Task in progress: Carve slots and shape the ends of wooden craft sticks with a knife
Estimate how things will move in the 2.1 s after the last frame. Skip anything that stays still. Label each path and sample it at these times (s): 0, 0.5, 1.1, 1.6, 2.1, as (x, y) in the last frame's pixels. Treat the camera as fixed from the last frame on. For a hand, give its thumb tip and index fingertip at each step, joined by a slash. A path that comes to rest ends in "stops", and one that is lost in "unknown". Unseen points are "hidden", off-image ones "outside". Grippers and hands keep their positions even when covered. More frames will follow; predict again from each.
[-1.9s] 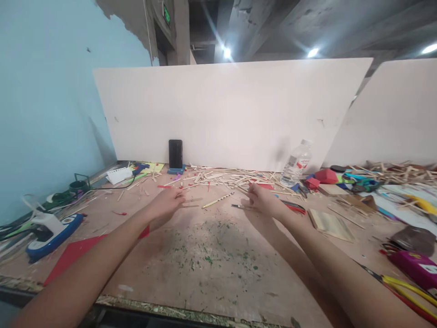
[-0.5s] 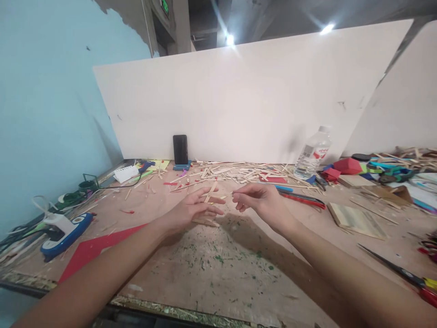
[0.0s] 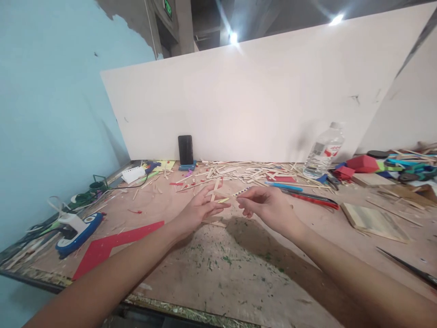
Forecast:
slotted wooden craft stick: (216, 190) (218, 190) (225, 201) (222, 204) (224, 202)
left hand: (223, 198)/(226, 190) (224, 199)/(222, 187) (227, 204)/(225, 189) (227, 206)/(224, 192) (225, 199)/(224, 192)
right hand: (235, 199)/(234, 198) (228, 204)/(229, 202) (220, 214)/(223, 209) (217, 217)/(220, 210) (227, 211)/(230, 206)

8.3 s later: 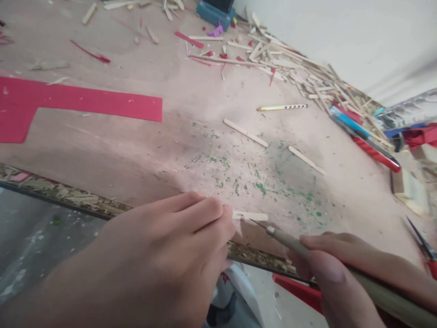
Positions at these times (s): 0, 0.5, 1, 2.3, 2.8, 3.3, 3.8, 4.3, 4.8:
wooden-handled carving knife: hidden hidden hidden (352, 236) (353, 246) (353, 255) (354, 264) hidden hidden
left hand: (223, 249)/(234, 234) (216, 236)/(234, 232) (226, 236)/(233, 226) (228, 241)/(229, 240) (233, 245)/(235, 228) (246, 255)/(232, 236) (238, 252)/(237, 231) (241, 247)/(237, 233) (245, 252)/(237, 232)

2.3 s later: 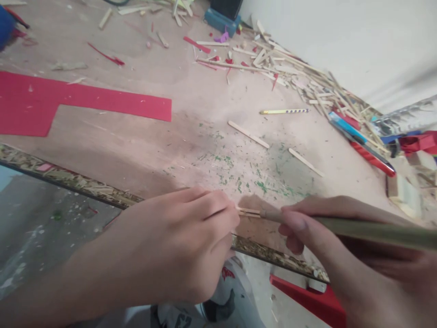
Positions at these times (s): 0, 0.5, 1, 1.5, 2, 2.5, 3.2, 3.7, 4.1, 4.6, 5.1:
wooden-handled carving knife: (345, 229) (346, 238) (346, 247) (347, 255) hidden hidden (341, 273) (331, 274) (343, 258) (344, 268) (349, 269)
left hand: (232, 233)/(232, 233) (236, 238)/(238, 223) (249, 245)/(235, 229) (241, 244)/(240, 225) (244, 239)/(240, 228) (248, 243)/(240, 226) (244, 239)/(240, 226) (246, 239)/(236, 234) (242, 238)/(237, 228) (246, 236)/(236, 227) (243, 238)/(239, 231)

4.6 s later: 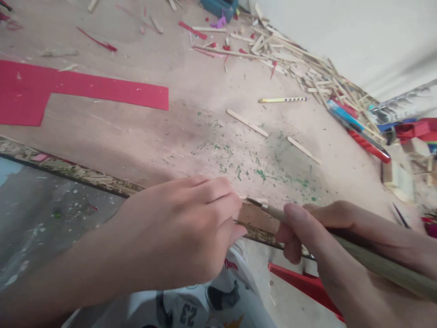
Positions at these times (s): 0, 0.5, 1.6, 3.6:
wooden-handled carving knife: (341, 244) (346, 245) (362, 226) (316, 172)
slotted wooden craft stick: (247, 200) (245, 199) (254, 195) (248, 199)
left hand: (247, 219)/(237, 213) (245, 221)/(240, 217) (233, 194)/(239, 201) (204, 187)/(232, 204)
right hand: (287, 205)/(298, 229) (287, 194)/(292, 238) (320, 207)/(310, 205) (280, 180)/(271, 185)

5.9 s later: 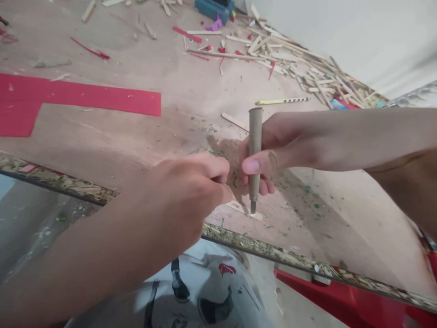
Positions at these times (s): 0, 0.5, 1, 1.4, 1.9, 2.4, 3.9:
wooden-handled carving knife: (255, 155) (311, 162) (313, 169) (314, 168) (316, 189) (256, 148) (247, 149)
right hand: (240, 174)/(257, 191) (269, 197)/(258, 191) (269, 191)/(261, 193) (273, 193)/(266, 193) (278, 234)/(249, 212) (233, 171)/(243, 191) (237, 181)/(251, 197)

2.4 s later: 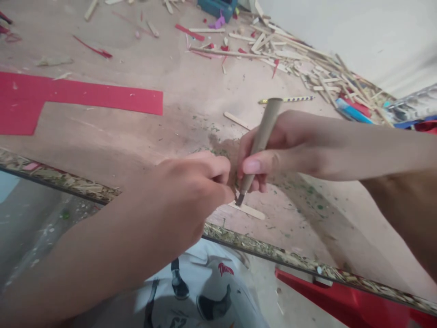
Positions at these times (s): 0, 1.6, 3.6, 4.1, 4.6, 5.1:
wooden-handled carving knife: (259, 148) (249, 148) hidden (331, 176) (378, 218) (373, 282)
left hand: (206, 188)/(223, 216) (211, 188)/(234, 209) (209, 189)/(216, 217) (211, 187)/(222, 208) (208, 195)/(228, 209) (210, 191)/(228, 207)
right hand: (236, 171)/(246, 191) (239, 181)/(254, 198) unknown

